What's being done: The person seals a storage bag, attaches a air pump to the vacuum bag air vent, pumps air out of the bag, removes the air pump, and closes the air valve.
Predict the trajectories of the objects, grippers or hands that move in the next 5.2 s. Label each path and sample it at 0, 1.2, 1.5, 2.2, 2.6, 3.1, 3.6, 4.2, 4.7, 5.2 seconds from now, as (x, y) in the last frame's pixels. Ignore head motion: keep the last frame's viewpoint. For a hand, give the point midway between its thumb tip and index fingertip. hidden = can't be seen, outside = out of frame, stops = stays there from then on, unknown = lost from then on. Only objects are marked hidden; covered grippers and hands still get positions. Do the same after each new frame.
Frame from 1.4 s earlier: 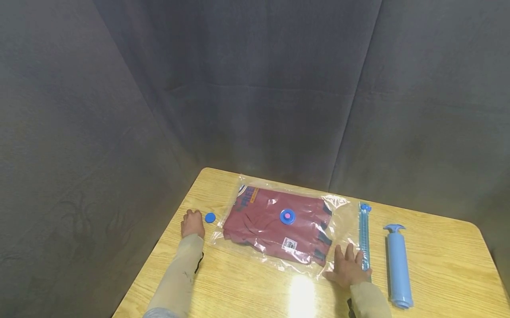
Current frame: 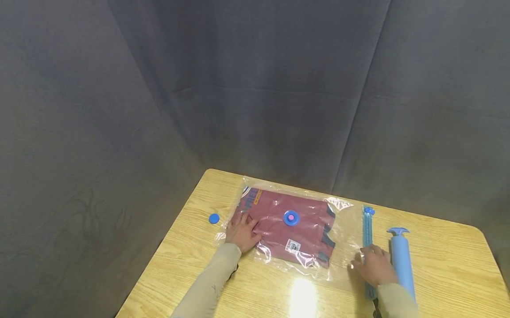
blue hand air pump: (402, 267) (403, 262) (399, 249) (366, 227) (344, 222) (339, 221) (322, 213) (307, 206) (302, 207) (300, 207)
left hand: (260, 222) (261, 221) (261, 222) (262, 222) (262, 222) (266, 224) (268, 225) (268, 224) (268, 224) (285, 201)
right hand: (352, 250) (397, 265) (394, 253) (359, 230) (338, 222) (332, 220) (318, 213) (304, 206) stops

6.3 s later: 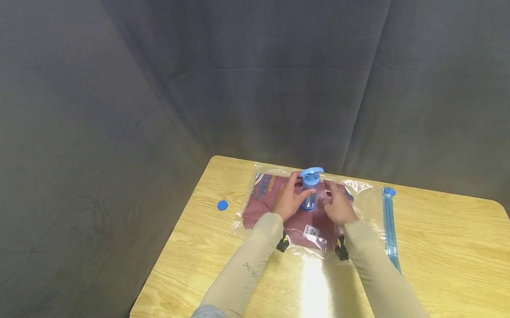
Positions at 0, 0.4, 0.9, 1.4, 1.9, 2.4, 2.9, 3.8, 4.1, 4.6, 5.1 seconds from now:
right hand: (321, 187) (321, 171) (310, 174) (312, 176) (313, 177) stops

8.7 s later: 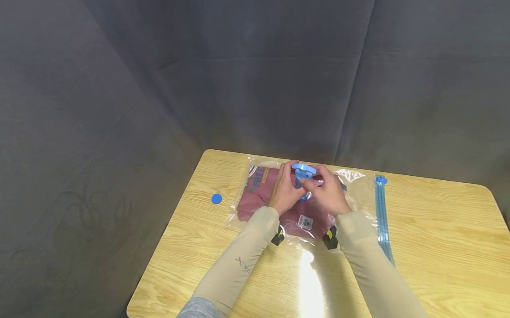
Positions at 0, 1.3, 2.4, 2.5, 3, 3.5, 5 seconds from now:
left hand: (301, 172) (297, 171) (281, 203) (281, 203) (289, 187) (301, 176) (305, 177)
right hand: (303, 174) (301, 171) (302, 170) (303, 170) (302, 170) (303, 170) (312, 134)

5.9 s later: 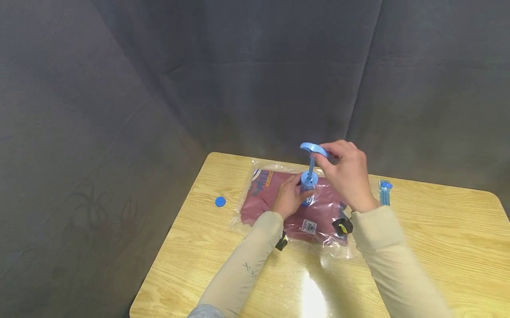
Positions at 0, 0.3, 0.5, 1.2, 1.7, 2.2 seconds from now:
right hand: (315, 153) (312, 166) (311, 170) (310, 173) (315, 152) (318, 141)

